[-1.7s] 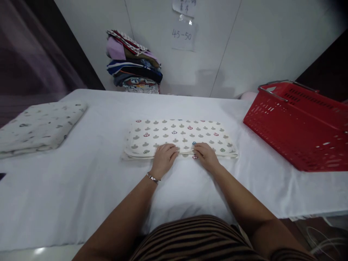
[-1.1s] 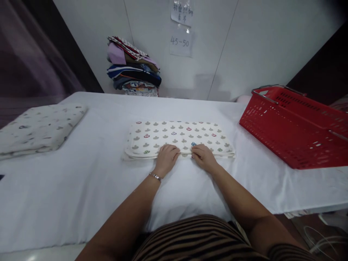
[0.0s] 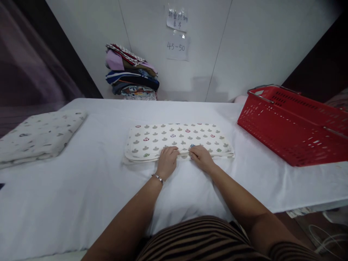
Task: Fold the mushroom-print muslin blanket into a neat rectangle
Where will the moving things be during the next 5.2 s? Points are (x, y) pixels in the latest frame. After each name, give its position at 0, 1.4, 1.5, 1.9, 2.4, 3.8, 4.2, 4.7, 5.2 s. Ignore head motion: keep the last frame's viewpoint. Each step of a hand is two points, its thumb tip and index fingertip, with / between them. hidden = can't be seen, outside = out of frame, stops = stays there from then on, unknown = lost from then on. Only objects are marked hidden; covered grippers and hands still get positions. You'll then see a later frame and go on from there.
left hand: (174, 156)/(180, 155) (182, 154)/(184, 155) (183, 154)/(184, 155) (183, 154)/(184, 155) (182, 153)/(185, 150) (180, 154)/(182, 156) stops

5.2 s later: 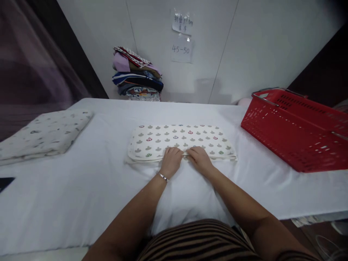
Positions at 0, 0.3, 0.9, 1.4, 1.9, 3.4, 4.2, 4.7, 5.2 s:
left hand: (183, 155)/(184, 155) (180, 155)/(182, 155) (136, 159)/(143, 153) (134, 155)/(139, 153) (134, 165)/(142, 157) (137, 161)/(140, 157) (139, 161)/(143, 161) stops
right hand: (188, 156)/(185, 153) (187, 156)/(185, 156) (188, 156)/(185, 155) (186, 156)/(184, 156) (187, 156)/(185, 156) (185, 160)/(181, 159) (145, 131)/(145, 128) (142, 130)/(145, 130) (135, 130)/(143, 131)

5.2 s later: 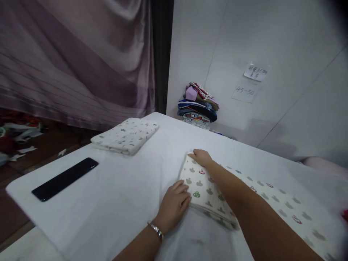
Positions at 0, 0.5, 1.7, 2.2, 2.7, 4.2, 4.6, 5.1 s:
mushroom-print muslin blanket: (245, 193) (248, 198) (234, 192) (236, 194) (244, 199) (248, 200) stops
left hand: (189, 197)/(193, 198) (190, 197)/(193, 199) (190, 196)/(192, 196) (193, 201)/(194, 193) (192, 198)/(194, 191) (228, 211)/(231, 213) stops
right hand: (189, 154)/(193, 156) (185, 175)/(186, 163) (221, 165)/(225, 166) (227, 170)/(225, 164) (281, 245)/(268, 232) (251, 218)/(247, 221) (250, 218)/(245, 219) (248, 220)/(241, 217)

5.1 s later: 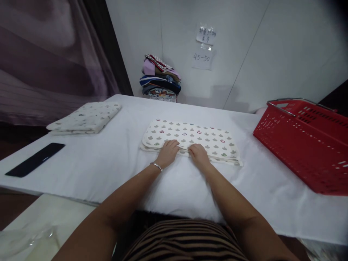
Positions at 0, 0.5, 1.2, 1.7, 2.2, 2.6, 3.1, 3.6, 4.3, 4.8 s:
right hand: (189, 150)/(187, 151) (183, 150)/(182, 149) stops

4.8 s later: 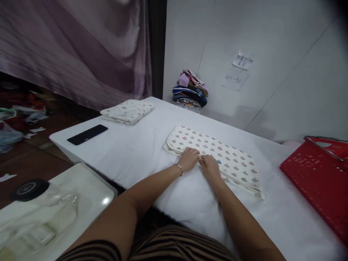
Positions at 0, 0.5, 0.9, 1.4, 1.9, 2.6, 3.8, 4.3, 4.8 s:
left hand: (199, 159)/(198, 160) (181, 153)/(184, 155) (172, 146)/(176, 147) (169, 146)/(173, 145) (180, 151)/(182, 149) (184, 153)/(187, 150) (185, 154)/(186, 152) (185, 154)/(187, 153) (203, 162)/(205, 162)
right hand: (201, 160)/(200, 159) (200, 161)/(198, 160) (199, 161)/(196, 160) (198, 160)/(195, 159) (204, 165)/(201, 158) (259, 183)/(262, 191) (259, 181)/(262, 185) (256, 185)/(259, 189) (239, 177)/(236, 177)

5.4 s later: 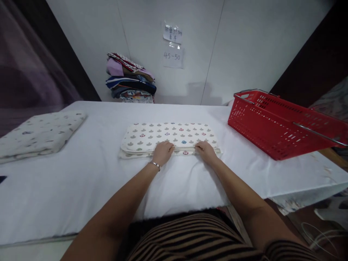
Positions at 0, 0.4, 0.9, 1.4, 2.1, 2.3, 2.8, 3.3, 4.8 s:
left hand: (173, 147)/(174, 149) (176, 150)/(180, 151) (182, 149)/(183, 151) (181, 146)/(181, 149) (183, 150)/(183, 153) (183, 148)/(183, 151) (184, 148)/(185, 150) (185, 149)/(185, 153) (181, 150)/(182, 150)

